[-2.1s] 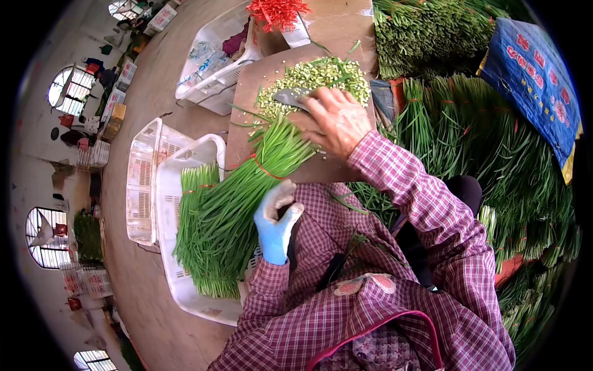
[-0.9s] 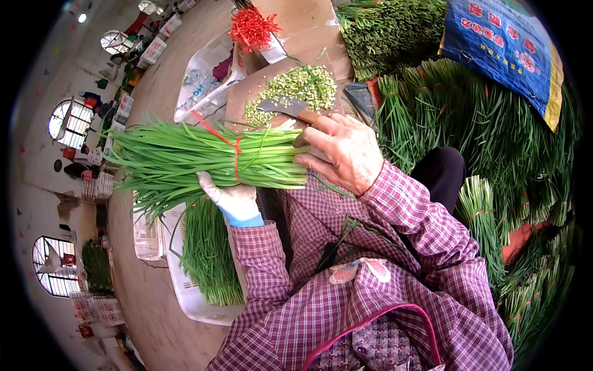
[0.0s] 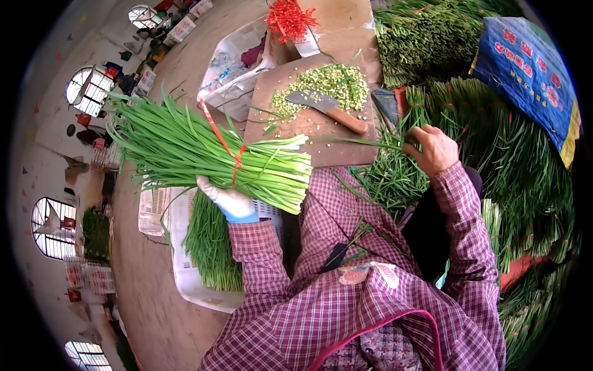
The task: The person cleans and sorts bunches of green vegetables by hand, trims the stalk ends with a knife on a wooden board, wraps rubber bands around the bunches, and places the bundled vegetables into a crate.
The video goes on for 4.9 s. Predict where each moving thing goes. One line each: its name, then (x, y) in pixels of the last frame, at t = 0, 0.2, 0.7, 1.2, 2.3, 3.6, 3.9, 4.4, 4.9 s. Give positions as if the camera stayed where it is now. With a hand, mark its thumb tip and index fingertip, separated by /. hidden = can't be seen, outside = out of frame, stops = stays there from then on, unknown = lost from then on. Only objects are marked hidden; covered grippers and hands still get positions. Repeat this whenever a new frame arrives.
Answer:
bunch of green chives tied with a red band: (221, 158) (238, 150) (245, 148) (251, 144) (249, 147) hidden hidden hidden hidden
single chive stalk with a white tip: (357, 142) (363, 143) (387, 146) stops
left hand: (196, 172)/(205, 145) (211, 163)/(223, 138) (219, 157)/(231, 134) (230, 151)/(242, 129) (237, 158)/(248, 137) unknown
right hand: (404, 146)/(411, 138) (308, 151)/(306, 127) (355, 136)/(349, 136) (320, 166)/(319, 150) (323, 168)/(320, 153) (461, 160)/(464, 163) (378, 173)/(378, 161) (324, 167)/(330, 152) (325, 167)/(333, 154)

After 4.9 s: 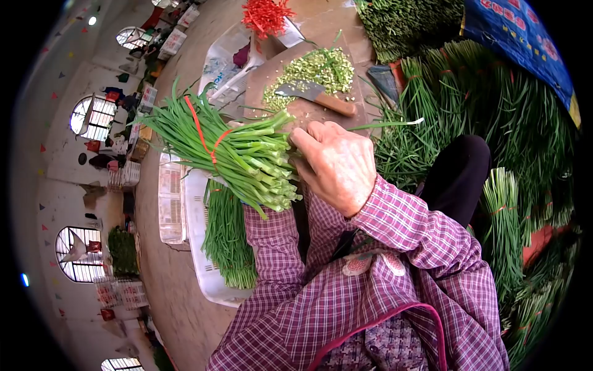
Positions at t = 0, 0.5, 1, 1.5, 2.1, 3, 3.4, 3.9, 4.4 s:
bunch of green chives tied with a red band: hidden hidden (227, 148) hidden hidden hidden hidden (243, 145) (237, 149)
single green chive stalk: hidden hidden hidden (324, 138) (407, 128) stops
right hand: (300, 159)/(305, 145) (299, 156)/(306, 148) (288, 148)/(296, 140) (393, 141)/(401, 140) (330, 165)/(336, 155) (283, 162)/(291, 150) (330, 151)/(342, 144) (311, 187)/(310, 174) (341, 186)/(331, 174)

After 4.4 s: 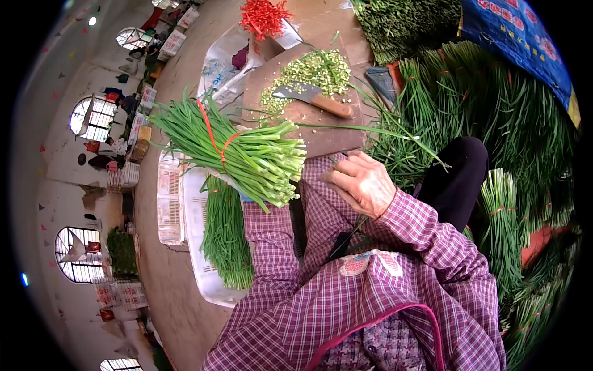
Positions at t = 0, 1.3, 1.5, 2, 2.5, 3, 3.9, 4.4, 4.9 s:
bunch of green chives tied with a red band: (233, 150) (251, 91) (254, 98) (258, 108) (263, 116) (266, 116) (271, 120) (274, 121) (278, 123)
left hand: (213, 167)/(228, 131) (261, 156)/(256, 139) (259, 158)/(262, 138) (254, 163)/(252, 150) (263, 164)/(258, 148) (263, 165)/(257, 149) (260, 165)/(262, 149) (260, 162)/(273, 144) (267, 161)/(277, 144)
right hand: (336, 187)/(326, 175) (271, 127)/(285, 90) (282, 129)/(291, 100) (356, 79)/(372, 64) (304, 103)/(298, 91) (298, 115)/(309, 92) (297, 114)/(305, 109) (299, 114)/(309, 101) (301, 118)/(306, 105)

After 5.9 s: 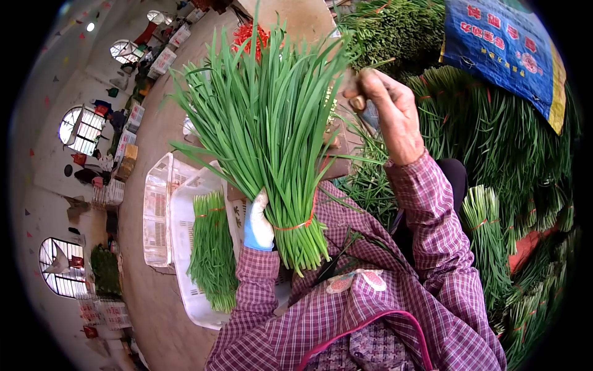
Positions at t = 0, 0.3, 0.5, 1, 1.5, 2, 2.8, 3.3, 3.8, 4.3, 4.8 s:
bunch of green chives tied with a red band: (273, 153) (273, 153) (273, 154) (272, 154) (273, 154) (273, 153) (268, 153) (343, 138) (316, 143) (274, 138) (253, 144)
left hand: (258, 195)/(269, 178) (260, 195)/(267, 177) (261, 199)/(268, 181) (264, 197)/(267, 178) (264, 194)/(268, 181) (263, 193)/(270, 178) (244, 172)/(257, 160) (264, 188)/(297, 181) (292, 150)/(311, 139) (259, 138)/(269, 126) (240, 147)/(256, 128)
right hand: (364, 73)/(345, 92) (323, 112)/(318, 104) (315, 112)/(312, 100) (332, 80)/(342, 79) (307, 150)/(317, 137) (340, 85)/(336, 89) (320, 155)/(337, 110) (374, 165)/(336, 168) (371, 174)/(335, 182) (344, 166)/(343, 137) (303, 184)/(302, 127)

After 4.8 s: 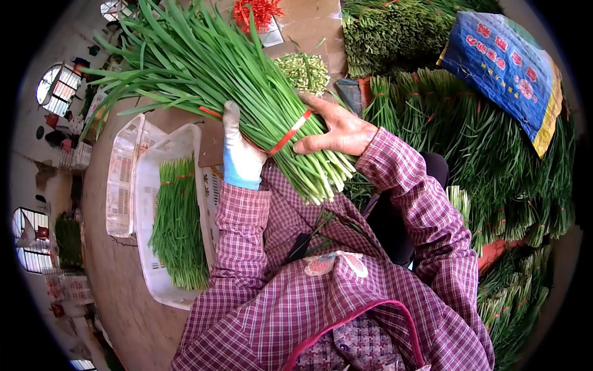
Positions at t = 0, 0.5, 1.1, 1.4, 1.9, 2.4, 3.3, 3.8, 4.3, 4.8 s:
bunch of green chives tied with a red band: (246, 102) (232, 110) (213, 119) (217, 121) (213, 123) (212, 124) (212, 122) (213, 122) (218, 120) (225, 123)
left hand: (231, 102)/(250, 86) (213, 105)/(222, 95) (186, 115)/(196, 103) (192, 117)/(202, 105) (188, 120)/(199, 108) (184, 120)/(194, 105) (179, 127)/(191, 107) (181, 126)/(193, 107) (187, 122)/(201, 101) (200, 122)/(214, 105)
right hand: (297, 151)/(299, 93) (337, 139)/(337, 112) (303, 148)/(309, 135) (297, 146)/(302, 129) (301, 140)/(301, 126) (323, 143)/(331, 132) (289, 157)/(299, 157) (343, 169)/(351, 159) (303, 155)/(308, 143) (303, 168)/(311, 163)

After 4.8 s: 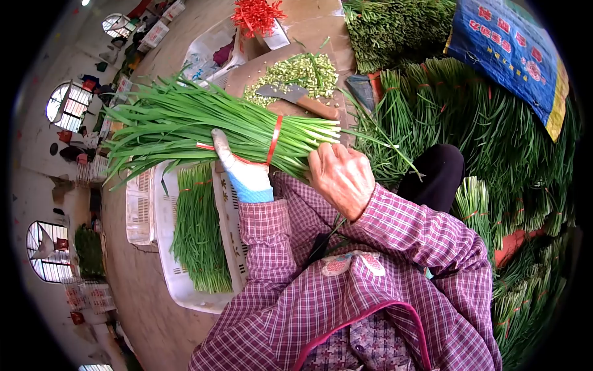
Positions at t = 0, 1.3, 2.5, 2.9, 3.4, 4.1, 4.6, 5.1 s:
bunch of green chives tied with a red band: (236, 130) (241, 172) (223, 163) (225, 161) (214, 168) (228, 159) (233, 161) (237, 162)
thin green chive leaf: hidden hidden hidden (305, 203) (377, 180) hidden hidden hidden
left hand: (211, 130)/(225, 113) (221, 176)/(232, 157) (200, 166)/(212, 146) (194, 166)/(204, 145) (170, 181)/(184, 149) (185, 166)/(198, 137) (192, 165)/(208, 138) (196, 163)/(211, 138)
right hand: (316, 168)/(323, 163) (304, 203)/(312, 196) (285, 194)/(287, 188) (326, 207)/(328, 200) (419, 171)/(422, 165) (296, 174)/(307, 170) (296, 178)/(304, 169) (301, 181)/(309, 172)

